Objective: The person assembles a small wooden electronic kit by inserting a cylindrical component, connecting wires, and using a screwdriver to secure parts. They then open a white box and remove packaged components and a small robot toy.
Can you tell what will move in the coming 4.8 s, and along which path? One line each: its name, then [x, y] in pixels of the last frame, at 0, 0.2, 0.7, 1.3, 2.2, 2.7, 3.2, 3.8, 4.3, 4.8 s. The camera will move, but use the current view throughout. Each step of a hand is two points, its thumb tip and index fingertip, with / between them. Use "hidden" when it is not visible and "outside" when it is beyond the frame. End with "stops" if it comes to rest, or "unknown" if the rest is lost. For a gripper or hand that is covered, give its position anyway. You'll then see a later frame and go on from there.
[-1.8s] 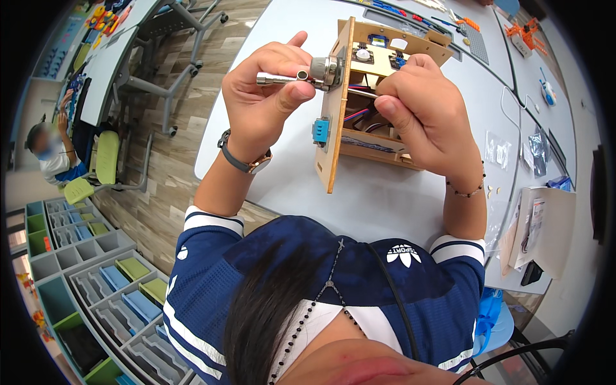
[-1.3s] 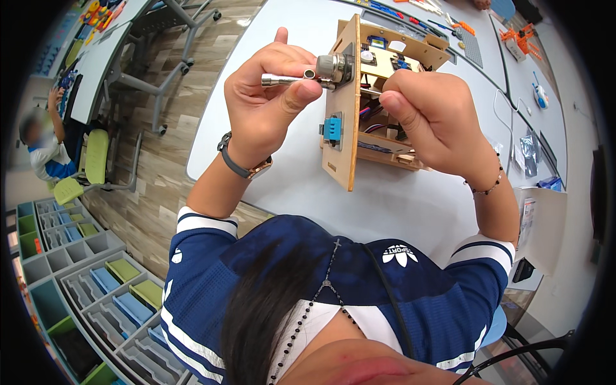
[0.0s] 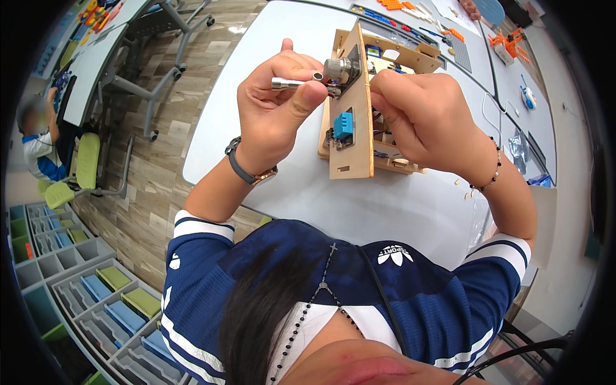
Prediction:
wooden panel with two sensors: [351, 104] [352, 106] [344, 124] [326, 83] [368, 89] [370, 93] [376, 101] [370, 115] [366, 130] [363, 139]
silver cross socket wrench: [312, 82] [312, 83] [314, 89] [292, 60] [262, 59] [321, 99] [270, 44] [336, 89] [332, 107] [325, 117]
small blue-handled screwdriver: hidden hidden hidden [343, 74] [412, 77] [414, 84] [436, 112] [430, 134] [410, 165] [399, 185]
left hand: [323, 92]/[314, 84] [324, 94]/[312, 86] [328, 105]/[318, 90] [297, 66]/[299, 54] [283, 51]/[283, 40] [350, 82]/[352, 79] [282, 55]/[297, 39] [335, 100]/[332, 80] [335, 114]/[333, 94] [328, 126]/[324, 107]
right hand: [376, 108]/[383, 107] [369, 103]/[377, 109] [363, 102]/[388, 137] [340, 64]/[355, 101] [393, 85]/[399, 109] [391, 93]/[391, 111] [398, 108]/[410, 127] [388, 130]/[403, 143] [374, 162]/[394, 165] [360, 177]/[378, 170]

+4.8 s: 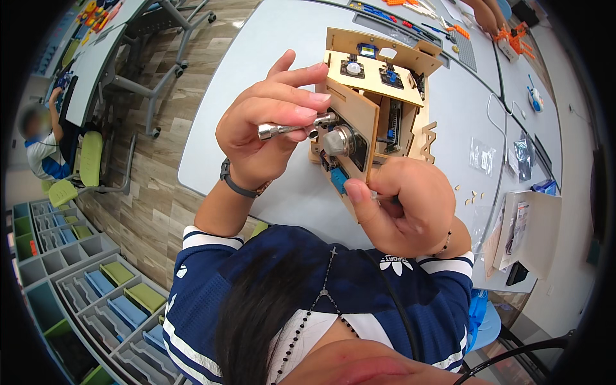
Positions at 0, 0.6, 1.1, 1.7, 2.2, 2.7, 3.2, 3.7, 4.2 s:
wooden panel with two sensors: [348, 149] [347, 161] [332, 150] [282, 116] [268, 116] [281, 125] [298, 138] [303, 137] [305, 125]
silver cross socket wrench: [306, 127] [301, 141] [287, 118] [249, 75] [235, 75] [243, 83] [254, 100] [258, 103] [259, 87]
small blue-handled screwdriver: [387, 198] [404, 201] [386, 185] [337, 84] [331, 79] [316, 84] [330, 100] [329, 98] [346, 97]
left hand: [310, 136]/[305, 117] [304, 155]/[304, 131] [282, 129]/[289, 102] [237, 75]/[251, 55] [233, 70]/[245, 51] [232, 85]/[245, 64] [240, 103]/[253, 83] [248, 108]/[258, 86] [248, 96]/[256, 74]
right hand: [347, 188]/[364, 182] [347, 200]/[369, 199] [340, 199]/[354, 181] [357, 93]/[348, 78] [343, 92]/[339, 77] [346, 94]/[344, 85] [345, 107]/[349, 112] [330, 94]/[351, 130] [348, 97]/[362, 117]

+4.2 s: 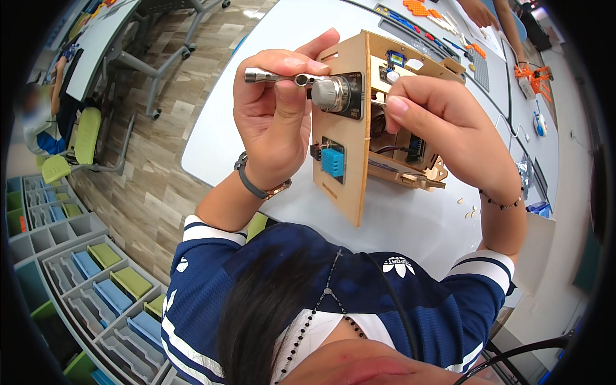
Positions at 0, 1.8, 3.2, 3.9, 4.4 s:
wooden panel with two sensors: [342, 127] [394, 163] [444, 131] [413, 146] [434, 189]
silver cross socket wrench: [298, 79] [267, 107] [300, 142] [334, 167] [275, 42]
small blue-handled screwdriver: [380, 104] [461, 173] [491, 112] [459, 142] [485, 204]
left hand: [286, 88]/[297, 65] [261, 122]/[254, 99] [367, 158]/[363, 109] [377, 172]/[379, 161] [282, 50]/[290, 45]
right hand: [385, 105]/[391, 125] [423, 162]/[431, 162] [485, 126]/[464, 114] [427, 148]/[423, 143] [459, 201]/[460, 188]

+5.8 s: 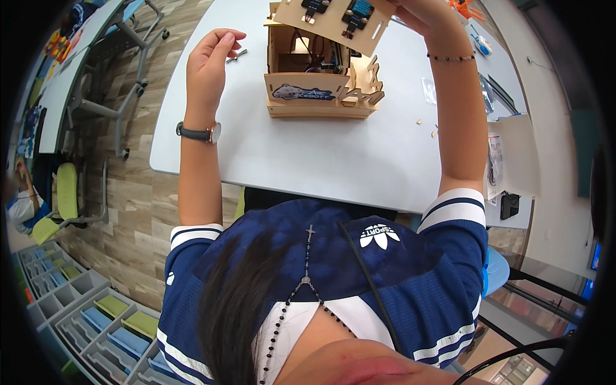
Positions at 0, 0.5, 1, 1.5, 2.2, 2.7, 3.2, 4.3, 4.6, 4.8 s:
wooden panel with two sensors: [335, 17] [311, 30] [301, 129] [296, 128] [297, 119] stops
silver cross socket wrench: [237, 56] [236, 56] [234, 57] [234, 57] [216, 55] [316, 77] [323, 84] [320, 85] [324, 75] [309, 66]
small blue-handled screwdriver: hidden hidden [325, 157] [308, 172] [414, 95] [383, 80] [371, 88] [372, 95] [387, 87] [387, 83]
left hand: [229, 34]/[243, 36] [260, 36]/[271, 39] [260, 125]/[269, 115] [227, 71]/[227, 56] [214, 64]/[212, 53] [301, 73]/[309, 67] [304, 79]/[315, 70] [324, 91]/[340, 47] [303, 79]/[335, 56] [315, 73]/[334, 45]
right hand: outside outside [327, 151]/[316, 137] [323, 155]/[307, 145] [418, 99]/[415, 93] [390, 84]/[390, 76] [382, 93]/[380, 83] [376, 102]/[376, 88] [392, 93]/[392, 84] [394, 90]/[393, 82]

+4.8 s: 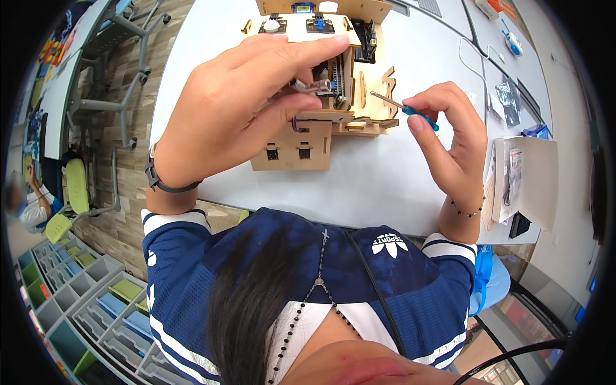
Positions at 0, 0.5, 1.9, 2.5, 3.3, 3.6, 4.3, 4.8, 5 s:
silver cross socket wrench: [306, 88] [322, 96] [316, 93] [315, 92] [322, 94] [324, 94] [329, 93] stops
small blue-handled screwdriver: [405, 109] [393, 109] [380, 111] [377, 110] [378, 109] [378, 110] [366, 110] stops
left hand: [312, 101]/[337, 66] [297, 96]/[322, 86] [284, 106]/[321, 74] [278, 104]/[309, 74] [290, 100]/[298, 93] [295, 104]/[300, 96] [303, 109]/[307, 97] [303, 112]/[306, 101] [296, 110]/[305, 103]
right hand: [413, 117]/[413, 108] [404, 116]/[402, 108] [400, 118]/[392, 104] [396, 117]/[389, 102] [391, 111]/[386, 95] [396, 123]/[387, 99] [373, 113]/[382, 108] [373, 111]/[380, 112] [373, 112]/[380, 113]

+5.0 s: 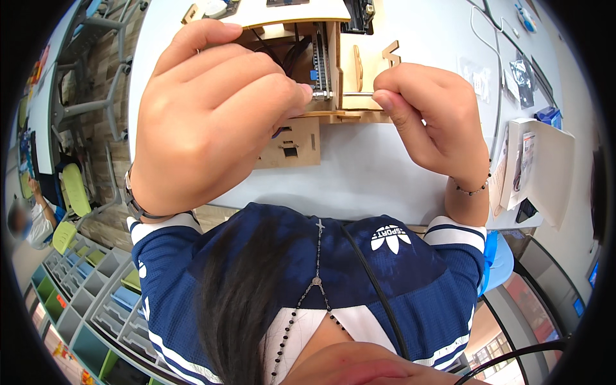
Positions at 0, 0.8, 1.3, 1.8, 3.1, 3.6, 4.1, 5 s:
wooden panel with two sensors: [291, 145] [291, 145] [282, 129] [287, 178] [288, 42] stops
silver cross socket wrench: [320, 94] [195, 42] [193, 40] [193, 40] hidden hidden hidden hidden
small blue-handled screwdriver: [367, 94] [382, 161] [331, 140] [364, 159] [365, 3] [375, 15] [362, 2] [366, 9]
left hand: [282, 101]/[291, 93] [197, 39]/[195, 40] [203, 40]/[197, 23] [206, 103]/[206, 68] [229, 42]/[222, 19] [226, 38]/[225, 28] [223, 33]/[235, 59] [218, 35]/[235, 55]
right hand: [378, 95]/[387, 97] [367, 168]/[372, 147] [351, 125]/[327, 113] [352, 134]/[348, 137] [349, 13]/[356, 19] [346, 18]/[357, 29] [345, 11]/[354, 29] [357, 12]/[358, 31]

